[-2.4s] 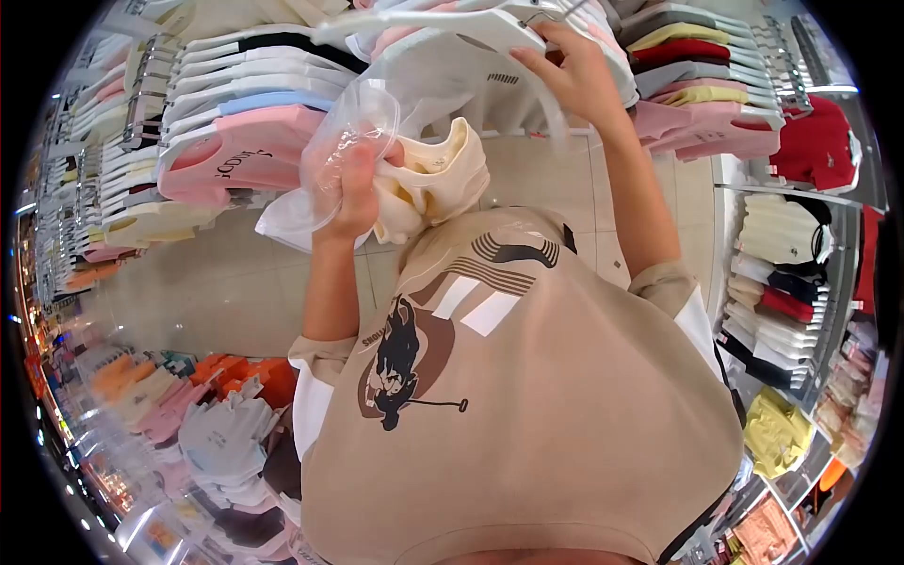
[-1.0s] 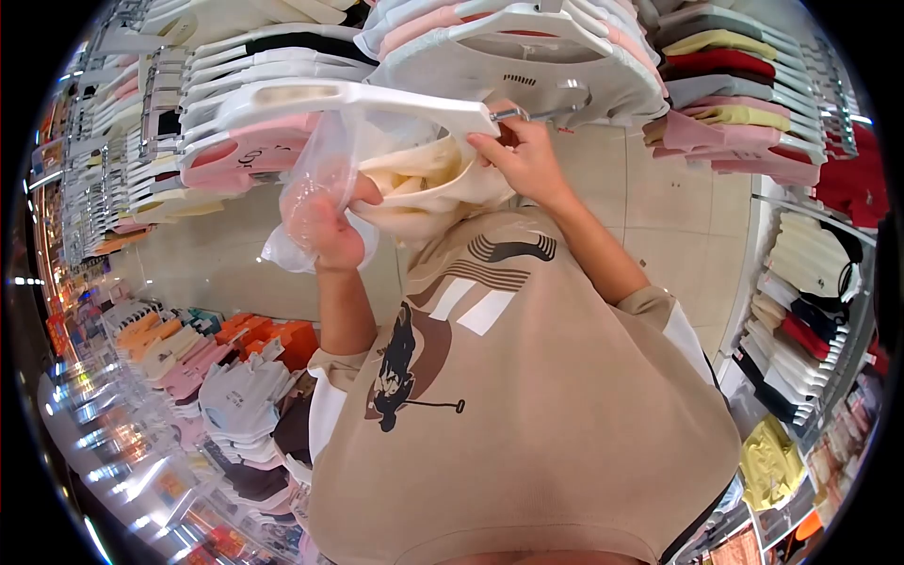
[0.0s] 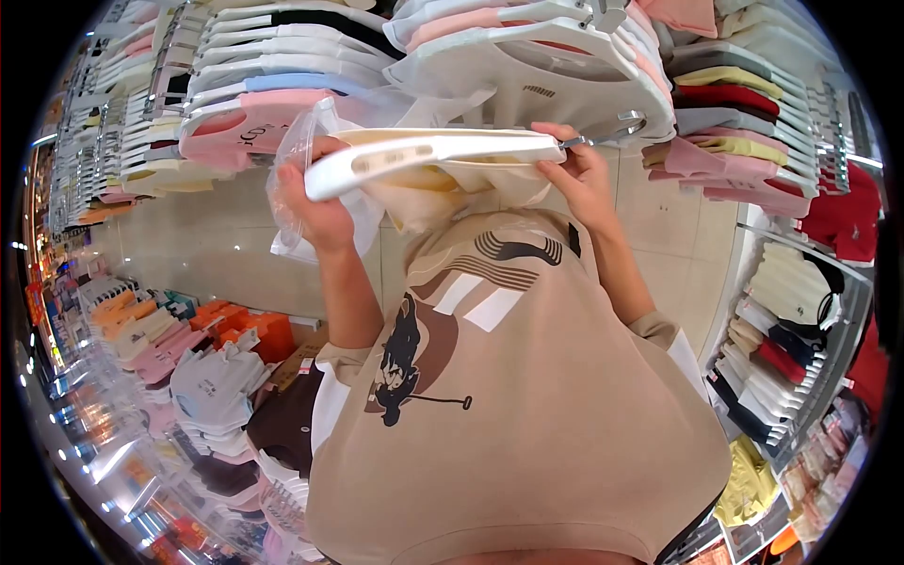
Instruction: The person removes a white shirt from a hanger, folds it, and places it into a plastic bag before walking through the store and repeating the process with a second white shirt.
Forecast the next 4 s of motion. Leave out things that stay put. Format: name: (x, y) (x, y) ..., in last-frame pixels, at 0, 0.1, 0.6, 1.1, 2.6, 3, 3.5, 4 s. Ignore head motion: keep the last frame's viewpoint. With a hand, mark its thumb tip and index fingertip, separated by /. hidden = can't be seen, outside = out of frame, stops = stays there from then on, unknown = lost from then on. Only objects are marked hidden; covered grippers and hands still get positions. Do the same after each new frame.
white plastic hanger: (520, 145) (525, 147) (513, 156) (507, 178) (490, 175) (475, 168) (472, 163) (520, 168)
cream T-shirt: (445, 191) (444, 192) (461, 200) (449, 214) (475, 217) (473, 212) (467, 210) (461, 209)
clear plastic bag: (322, 177) (324, 178) (346, 178) (343, 178) (327, 191) (326, 193) (331, 195) (312, 202)
left hand: (276, 170)/(338, 146) (279, 174)/(344, 153) (301, 178)/(346, 167) (288, 192)/(333, 184) (261, 255)/(321, 240) (262, 251)/(324, 235) (271, 249)/(320, 226) (260, 223)/(313, 191)
right hand: (541, 165)/(537, 129) (543, 165)/(540, 127) (538, 174)/(531, 143) (524, 198)/(514, 162) (529, 178)/(516, 157) (522, 171)/(502, 170) (508, 155)/(487, 154) (535, 183)/(528, 154)

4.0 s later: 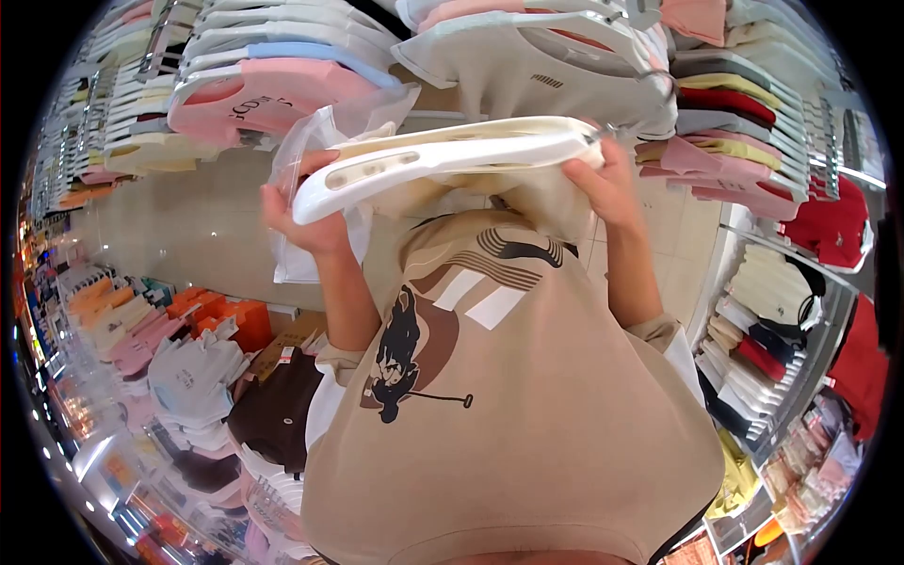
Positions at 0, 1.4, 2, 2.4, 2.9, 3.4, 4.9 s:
white plastic hanger: (551, 147) (544, 140) (574, 128) (559, 136) (505, 115) (491, 105) (581, 61)
cream T-shirt: (487, 184) (468, 162) (483, 150) (461, 159) (473, 151) (496, 146) (556, 110)
clear plastic bag: (322, 169) (303, 190) (320, 171) (301, 168) (327, 152) (332, 145) (415, 145)
left hand: (261, 190)/(324, 157) (265, 209)/(317, 166) (316, 122)/(354, 99) (320, 110)/(360, 109) (388, 101)/(401, 104) (373, 94)/(391, 102) (433, 81)/(454, 68)
right hand: (561, 164)/(554, 136) (538, 161)/(545, 141) (568, 148)/(575, 124) (568, 156)/(571, 142) (516, 141)/(527, 119) (599, 160)/(606, 140) (664, 126)/(677, 108)

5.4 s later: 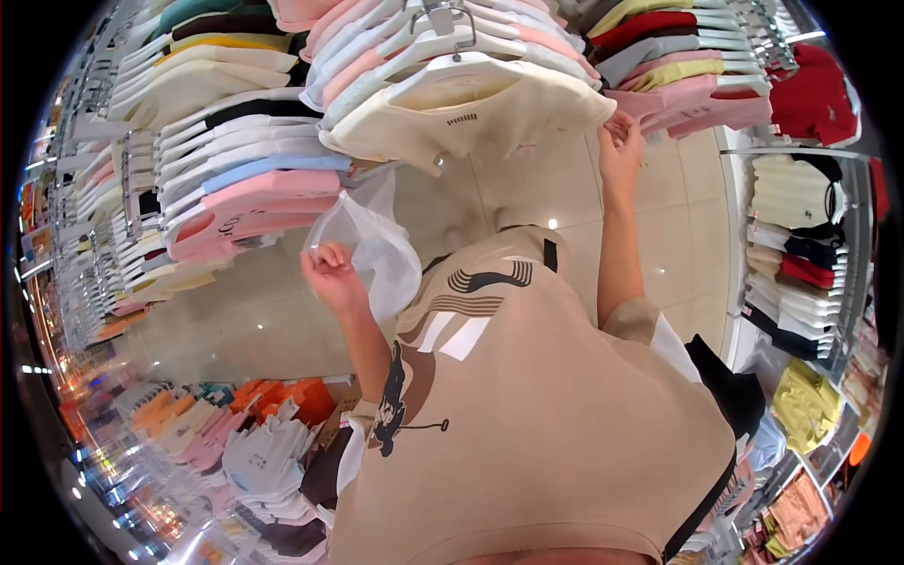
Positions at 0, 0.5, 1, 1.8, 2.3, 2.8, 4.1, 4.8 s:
clear plastic bag: (370, 247) (402, 270) (392, 306) (300, 398) (262, 415) (210, 378) (167, 401) (140, 376)
left hand: (301, 253)/(329, 264) (336, 289)/(361, 308) (335, 340)/(355, 355) (284, 418)/(301, 428) (246, 418)/(260, 426) (204, 382)/(213, 392) (166, 406)/(170, 408) (140, 377)/(142, 381)
right hand: (601, 125)/(611, 115) (560, 151)/(561, 147) (512, 179)/(513, 184) (335, 343)/(337, 343) (255, 329)/(257, 330) (224, 290)/(226, 291) (158, 362)/(159, 362) (136, 338)/(138, 338)

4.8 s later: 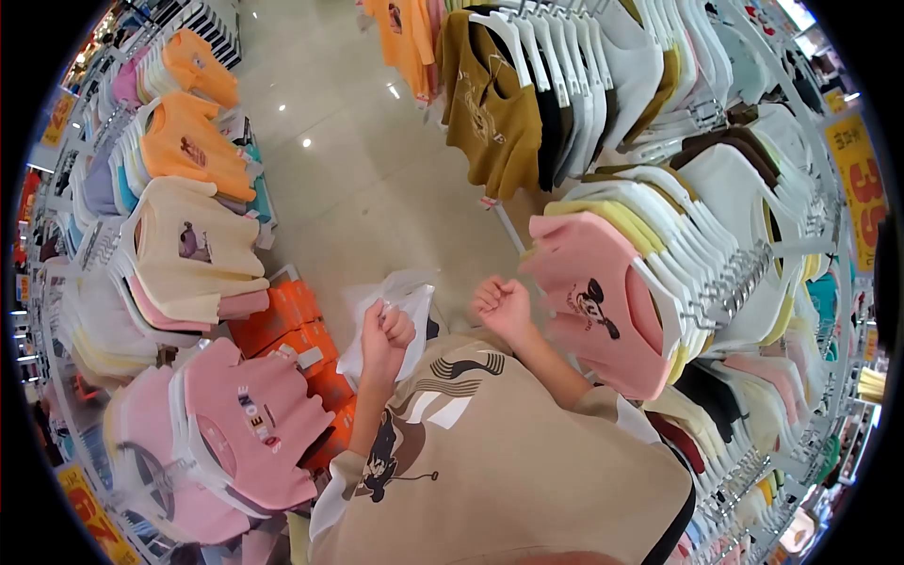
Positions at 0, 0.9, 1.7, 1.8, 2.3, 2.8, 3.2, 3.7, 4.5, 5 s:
clear plastic bag: (393, 314) (273, 138) (268, 36) (269, 30) (259, 3) outside outside outside outside outside
left hand: (381, 301)/(383, 331) (261, 132)/(264, 148) (253, 39)/(252, 46) (256, 33)/(254, 39) (247, 1)/(243, 6) outside outside outside outside outside
right hand: (505, 285)/(504, 289) (355, 114)/(358, 117) (320, 22)/(319, 24) (320, 16)/(319, 18) outside outside outside outside outside outside

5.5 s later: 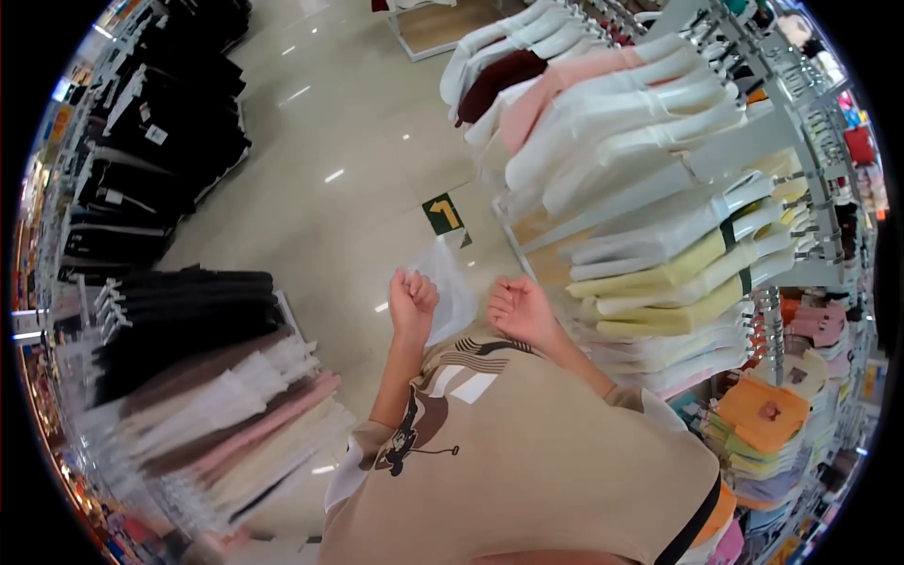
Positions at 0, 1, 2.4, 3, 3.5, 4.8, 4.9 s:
clear plastic bag: (445, 290) (293, 83) outside outside outside outside outside
white T-shirt: hidden (456, 13) (546, 8) (503, 6) (519, 9) (505, 18) (502, 22)
left hand: (402, 270)/(411, 294) (282, 66)/(284, 77) outside outside outside/(574, 0) (548, 2)/outside (544, 3)/outside
right hand: (511, 283)/(512, 289) (354, 38)/(354, 40) (500, 4)/(505, 8) outside/(471, 7) outside (468, 21)/(470, 28) (458, 34)/(462, 38)

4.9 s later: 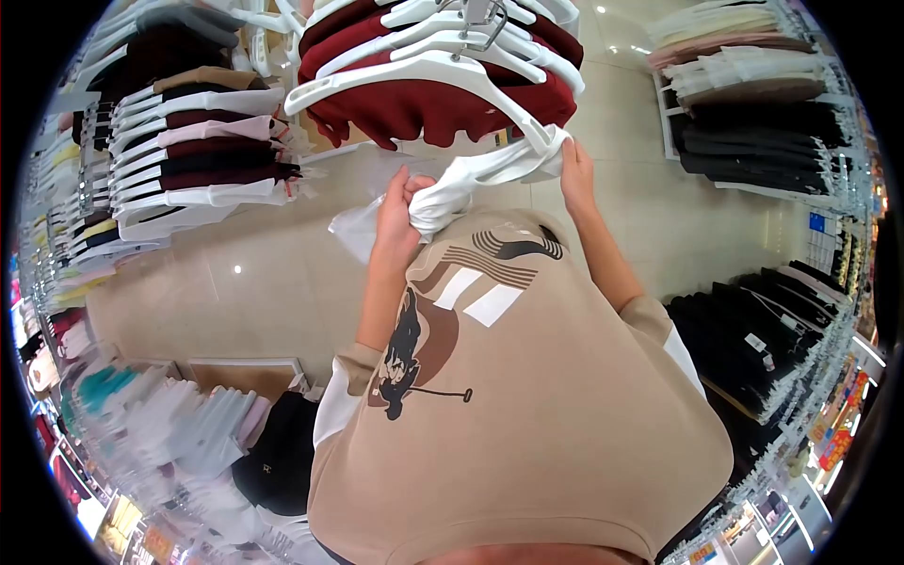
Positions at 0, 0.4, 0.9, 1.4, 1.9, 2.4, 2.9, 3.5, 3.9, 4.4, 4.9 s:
clear plastic bag: (364, 219) (371, 211) (402, 211) (449, 229) (444, 204) (421, 285) (310, 371) (265, 433) (230, 431) (186, 415) (168, 403)
white T-shirt: (473, 177) (480, 198) (482, 186) (496, 184) (503, 216) (462, 257) (348, 318) (277, 385) (240, 393) (196, 384) (180, 365)
left hand: (401, 169)/(431, 184) (411, 171)/(446, 180) (454, 175)/(489, 180) (451, 198)/(469, 182) (426, 213)/(440, 196) (413, 243)/(432, 247) (278, 349)/(312, 335) (234, 410)/(255, 395) (204, 420)/(221, 405) (173, 409)/(189, 393) (152, 387)/(163, 376)
right hand: (566, 140)/(553, 146) (525, 174)/(514, 179) (494, 173)/(473, 182) (506, 195)/(497, 191) (495, 238)/(483, 230) (485, 254)/(469, 242) (382, 286)/(371, 272) (301, 385)/(291, 378) (248, 361)/(241, 361) (212, 363)/(210, 368) (183, 347)/(181, 345)

